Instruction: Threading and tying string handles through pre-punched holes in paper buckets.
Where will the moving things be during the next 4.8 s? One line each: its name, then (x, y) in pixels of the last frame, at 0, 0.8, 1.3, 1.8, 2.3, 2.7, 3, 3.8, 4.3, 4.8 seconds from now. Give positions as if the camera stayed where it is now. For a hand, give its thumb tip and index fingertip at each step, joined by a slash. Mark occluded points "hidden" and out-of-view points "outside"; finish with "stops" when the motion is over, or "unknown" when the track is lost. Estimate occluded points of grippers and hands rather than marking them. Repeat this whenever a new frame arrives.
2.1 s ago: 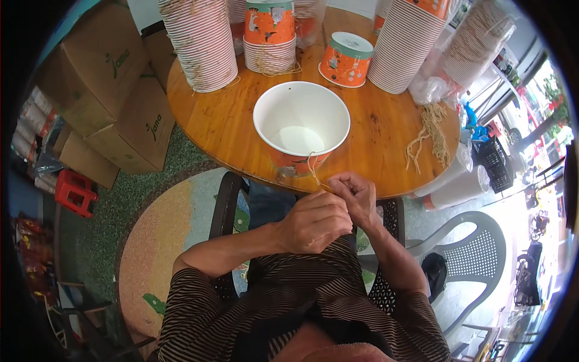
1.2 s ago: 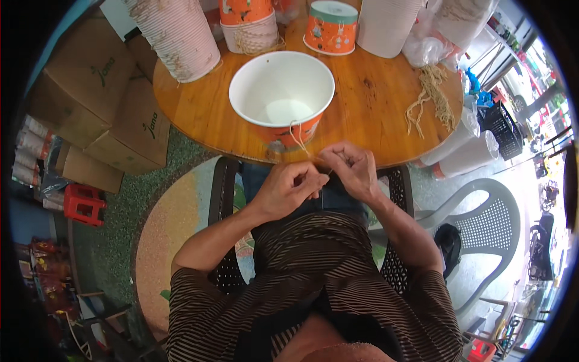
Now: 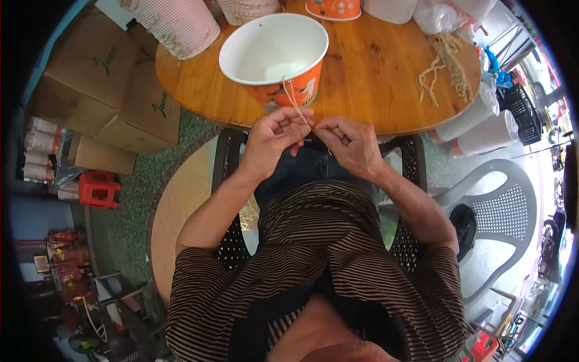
orange paper bucket with white interior: (275, 60) (276, 63) (272, 65) (271, 65) (297, 55) (298, 53) (297, 54) (301, 48) (276, 48) (274, 59)
piece of tan twine: (298, 109) (299, 109) (303, 117) (293, 112) (291, 147) (290, 142) (292, 133) (294, 115) (338, 113) (354, 73)
left hand: (308, 124)/(311, 114) (308, 121)/(315, 124) (312, 134)/(319, 122) (305, 118)/(312, 119) (276, 85)/(289, 86) (273, 85)/(287, 87) (271, 82)/(290, 86) (272, 85)/(265, 65) (286, 71)/(294, 53) (241, 84)/(254, 73)
right hand: (321, 131)/(322, 128) (317, 142)/(320, 139) (321, 139)/(323, 135) (319, 142)/(321, 140) (313, 184)/(321, 181) (311, 175)/(314, 173) (311, 173)/(314, 172) (325, 161)/(325, 158) (374, 128)/(363, 122) (429, 93)/(430, 65)

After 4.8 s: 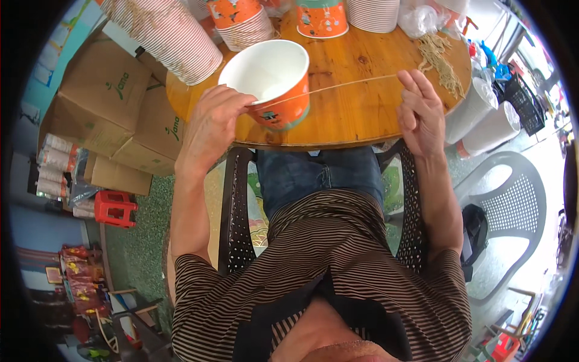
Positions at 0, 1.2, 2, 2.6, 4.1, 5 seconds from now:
orange paper bucket with white interior: (268, 81) (266, 71) (301, 87) (305, 90) (312, 94) (313, 91)
piece of tan twine: (339, 86) (304, 157) (339, 123) (345, 116) (346, 124) (343, 122)
left hand: (241, 105)/(251, 95) (302, 99)/(298, 79) (320, 123)/(314, 108) (316, 127)/(310, 115) (324, 142)/(317, 129) (327, 120)/(346, 106)
right hand: (410, 94)/(408, 67) (333, 157)/(324, 157) (348, 120)/(345, 132) (354, 118)/(357, 115) (355, 129)/(364, 129) (355, 127)/(363, 129)

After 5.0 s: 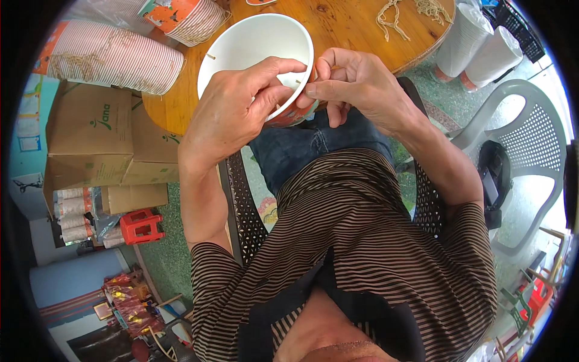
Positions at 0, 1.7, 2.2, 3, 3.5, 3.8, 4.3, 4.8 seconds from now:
orange paper bucket with white interior: (257, 62) (235, 134) (300, 185) (297, 192) (297, 187) (298, 190) (299, 185) (307, 186)
piece of tan twine: (299, 83) (300, 148) (280, 149) (299, 132) (296, 127) (295, 130) (287, 136) (291, 139)
left hand: (282, 87)/(300, 64) (283, 112)/(297, 98) (267, 131)/(267, 130) (285, 143)/(280, 138) (279, 137)/(281, 132) (285, 143)/(286, 142) (272, 125)/(287, 134) (280, 125)/(293, 134)
right hand: (313, 85)/(328, 84) (305, 117)/(303, 126) (299, 145)/(301, 150) (312, 123)/(311, 127) (309, 121)/(303, 124) (304, 128)/(295, 126) (302, 128)/(293, 124) (296, 134)/(294, 132)

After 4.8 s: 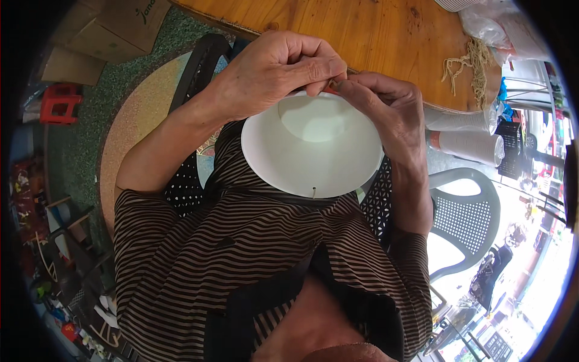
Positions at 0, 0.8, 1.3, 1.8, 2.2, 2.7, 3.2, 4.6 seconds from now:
orange paper bucket with white interior: (312, 144) (309, 131) (308, 128) (305, 129) (306, 124) (302, 130) stops
piece of tan twine: (331, 86) (336, 60) (338, 63) (336, 66) (332, 70) (336, 72) (334, 79) (333, 86)
left hand: (340, 66)/(335, 82) (326, 71)/(342, 49) (331, 72)/(343, 43) (334, 76)/(342, 56) (314, 78)/(326, 58) (323, 85)/(349, 50) (323, 76)/(338, 65) (326, 79)/(327, 76)
right hand: (343, 86)/(335, 82) (356, 80)/(351, 81) (356, 81)/(356, 81) (349, 84)/(348, 82) (354, 84)/(355, 82) (349, 83)/(350, 85) (338, 87)/(340, 79) (333, 88)/(344, 80)

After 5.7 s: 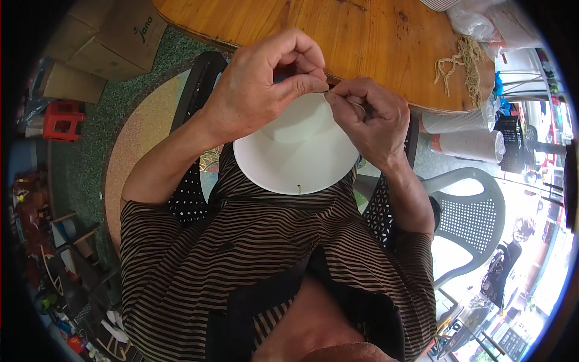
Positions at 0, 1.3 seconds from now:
left hand: (322, 82)/(318, 74) (317, 91)/(308, 92)

